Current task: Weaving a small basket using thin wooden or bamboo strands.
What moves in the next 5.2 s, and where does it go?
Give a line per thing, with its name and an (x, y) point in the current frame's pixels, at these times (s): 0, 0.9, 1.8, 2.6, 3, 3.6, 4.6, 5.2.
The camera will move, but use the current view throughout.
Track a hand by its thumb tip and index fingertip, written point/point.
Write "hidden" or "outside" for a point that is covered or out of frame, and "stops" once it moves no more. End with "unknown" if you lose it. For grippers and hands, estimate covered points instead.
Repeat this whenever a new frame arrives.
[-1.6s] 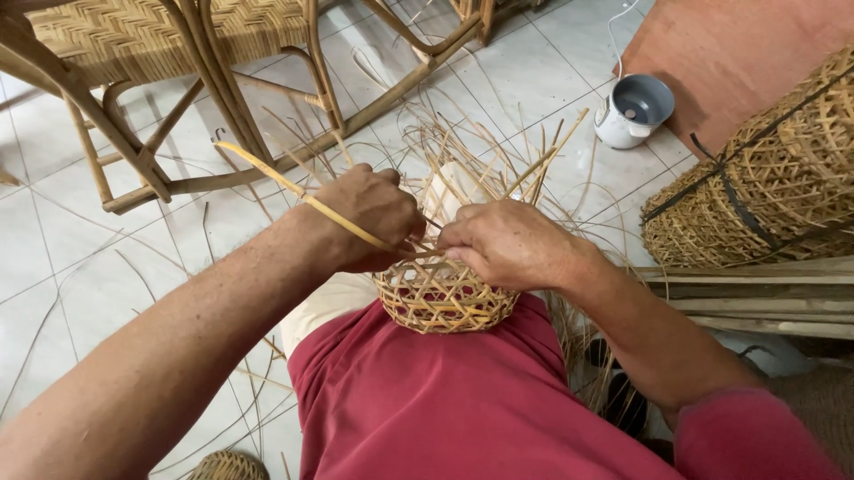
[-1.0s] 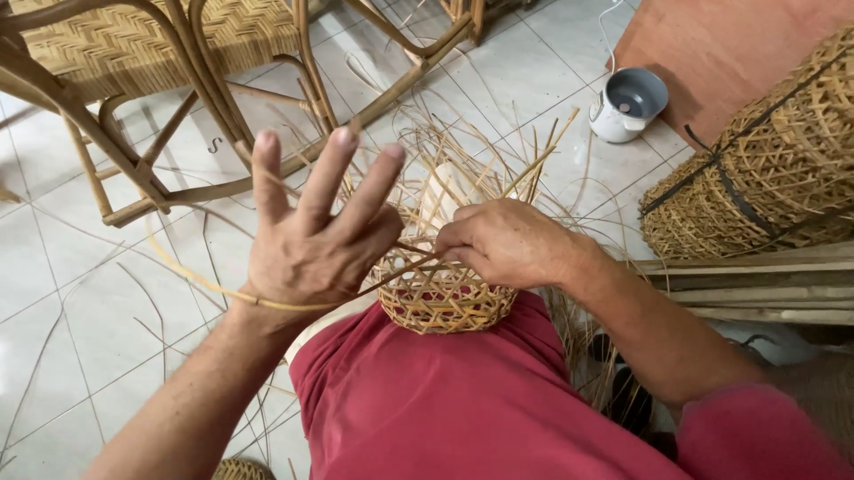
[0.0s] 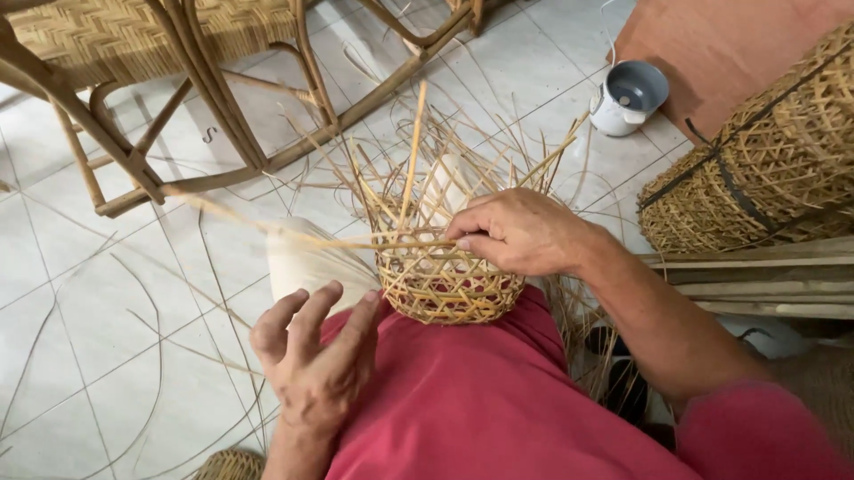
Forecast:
long thin weaving strand: (287, 235) (340, 263) (431, 251) (443, 258) (289, 234) (307, 227) stops
left hand: (379, 305)/(374, 293) (390, 247)/(357, 217) (408, 272)/(419, 238) (435, 264)/(426, 263) (440, 269)/(428, 265) (439, 264)/(429, 258) (444, 250)/(441, 243) (449, 240)/(446, 232)
right hand: (470, 242)/(453, 242) (456, 256)/(459, 256) (459, 254)/(466, 256) (467, 248)/(475, 263) (462, 246)/(470, 259) (463, 244)/(460, 247) (561, 193)/(562, 176) (570, 306)/(570, 290)

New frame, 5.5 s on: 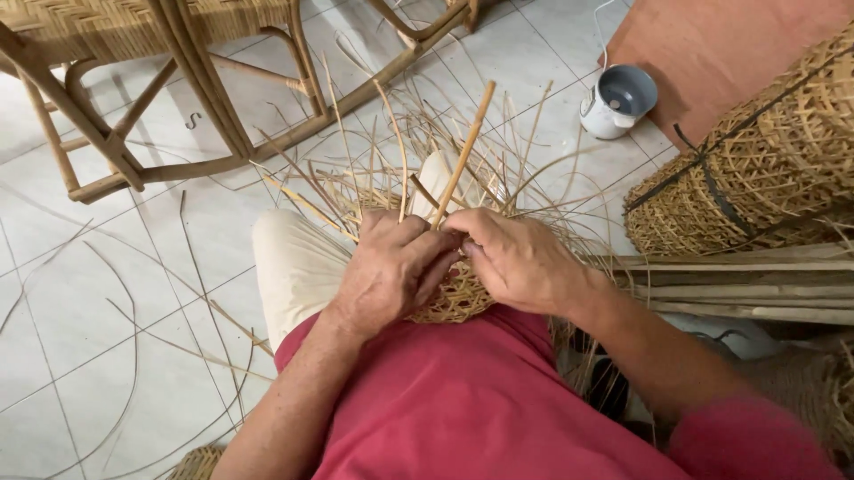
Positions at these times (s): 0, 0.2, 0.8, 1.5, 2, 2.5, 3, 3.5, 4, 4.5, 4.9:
small woven basket: (451, 277) (452, 277) (443, 273) (443, 278) (440, 276) (434, 272) (435, 273) (443, 274) (437, 279) stops
long thin weaving strand: (310, 208) (309, 209) (349, 226) (326, 241) (308, 240) (248, 379) (337, 255) (281, 222) (286, 215) (279, 216) (286, 221)
left hand: (453, 255)/(452, 246) (437, 260)/(444, 238) (365, 252)/(363, 213) (418, 229)/(400, 224) (411, 237)/(392, 235) (350, 287)/(352, 274) (380, 292)/(374, 282) (414, 246)/(389, 209) (417, 249)/(418, 249) (413, 259)/(416, 258) (415, 251)/(416, 253)
right hand: (478, 238)/(450, 212) (471, 239)/(452, 233) (458, 239)/(455, 254) (452, 240)/(452, 251) (444, 243)/(440, 251) (449, 245)/(453, 259) (457, 248)/(446, 256) (457, 260)/(461, 263) (453, 244)/(455, 258) (449, 246)/(457, 261) (445, 243)/(451, 259)

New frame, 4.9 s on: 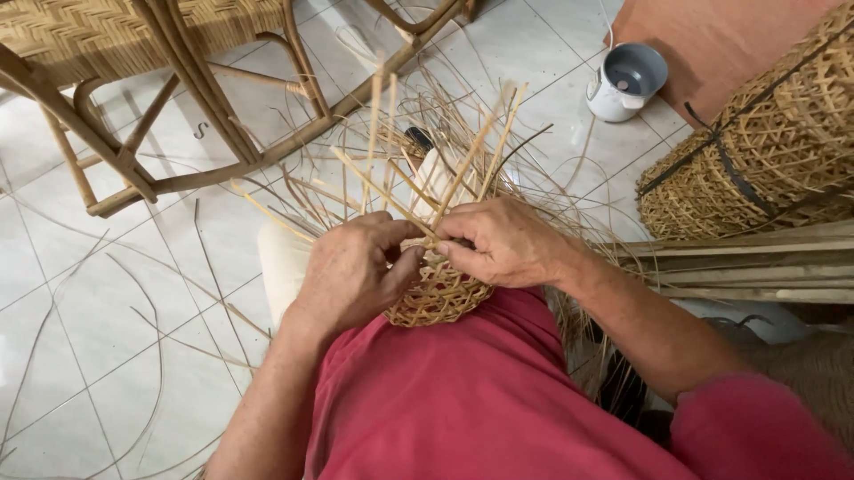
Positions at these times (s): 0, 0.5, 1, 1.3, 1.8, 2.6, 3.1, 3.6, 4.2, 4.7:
small woven basket: (438, 279) (431, 278) (437, 272) (438, 272) (433, 273) (426, 273) (426, 274) (434, 272) (431, 268) (429, 260)
long thin weaving strand: (283, 223) (296, 229) (303, 219) (279, 241) (293, 229) (283, 238) (271, 237) (322, 243) (370, 172) (308, 229)
left hand: (415, 248)/(416, 249) (421, 260)/(432, 244) (418, 255)/(424, 245) (414, 262)/(420, 243) (407, 268)/(420, 242) (418, 268)/(418, 222) (399, 258)/(409, 221) (375, 253)/(395, 238) (382, 215)/(367, 215) (348, 266)/(335, 272)
right hand: (445, 238)/(452, 254) (437, 240)/(447, 256) (446, 235)/(444, 248) (449, 242)/(446, 246) (451, 244)/(432, 229) (460, 247)/(421, 238) (438, 232)/(409, 231) (438, 242)/(435, 247) (444, 236)/(439, 248) (435, 235)/(424, 232)

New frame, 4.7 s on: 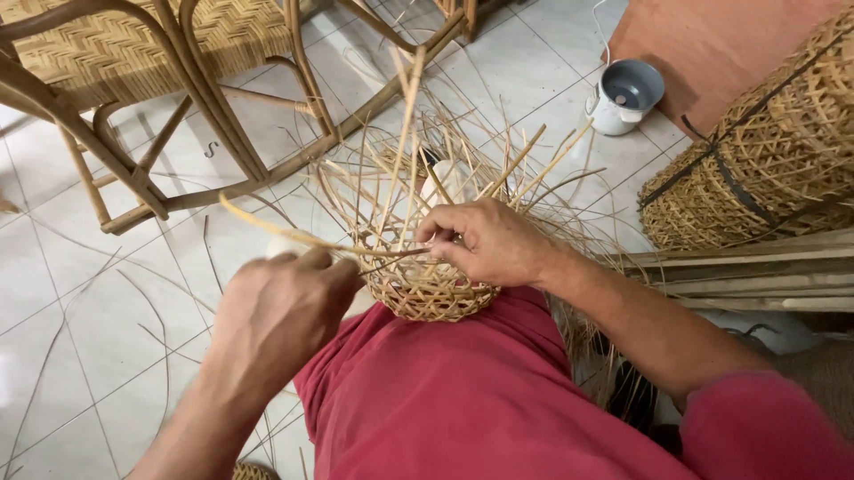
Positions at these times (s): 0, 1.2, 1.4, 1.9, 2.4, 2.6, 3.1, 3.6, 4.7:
long thin weaving strand: (314, 241) (288, 221) (264, 248) (314, 209) (305, 213) (299, 216) (296, 226) (305, 210) (302, 222)
left hand: (352, 277)/(340, 283) (400, 262)/(391, 265) (403, 252)/(399, 260) (408, 246)/(418, 243) (407, 240)/(419, 248) (407, 243)/(417, 257) (415, 253)/(423, 257) (416, 266)/(421, 261) (418, 258)/(439, 231)
right hand: (437, 246)/(426, 243) (447, 271)/(444, 263) (445, 272)/(444, 260) (445, 277)/(448, 258) (440, 269)/(444, 250) (443, 269)/(440, 252) (449, 268)/(442, 252) (451, 268)/(441, 255) (440, 256)/(429, 256)

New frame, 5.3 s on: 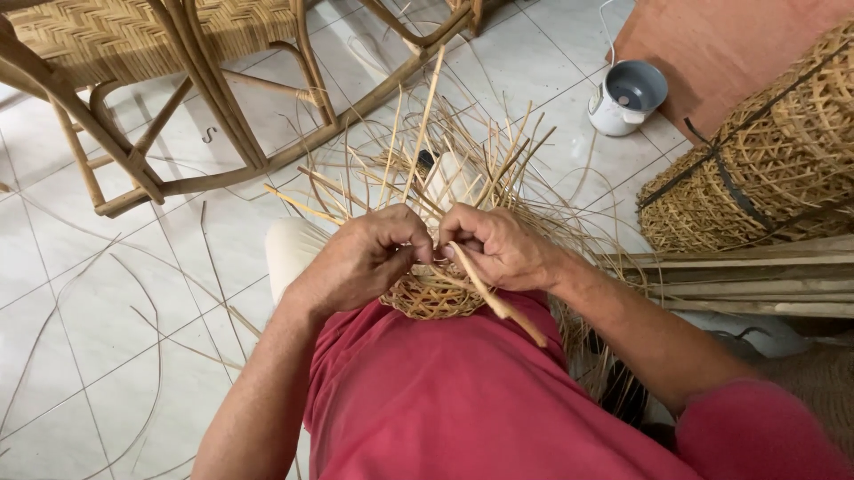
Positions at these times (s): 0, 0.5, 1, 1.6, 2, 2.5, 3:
long thin weaving strand: (310, 211) (311, 212) (316, 207) (310, 220) (318, 209) (323, 208) (353, 211)
left hand: (417, 254)/(426, 259) (397, 249)/(419, 239) (412, 257)/(423, 251) (411, 245)/(423, 244) (416, 254)/(428, 245) (417, 248)/(434, 241) (392, 272)/(393, 263)
right hand: (447, 248)/(443, 245) (451, 248)/(441, 245) (454, 249)/(443, 249) (455, 233)/(437, 235) (501, 222)/(497, 180) (458, 231)/(435, 223) (447, 240)/(441, 252)

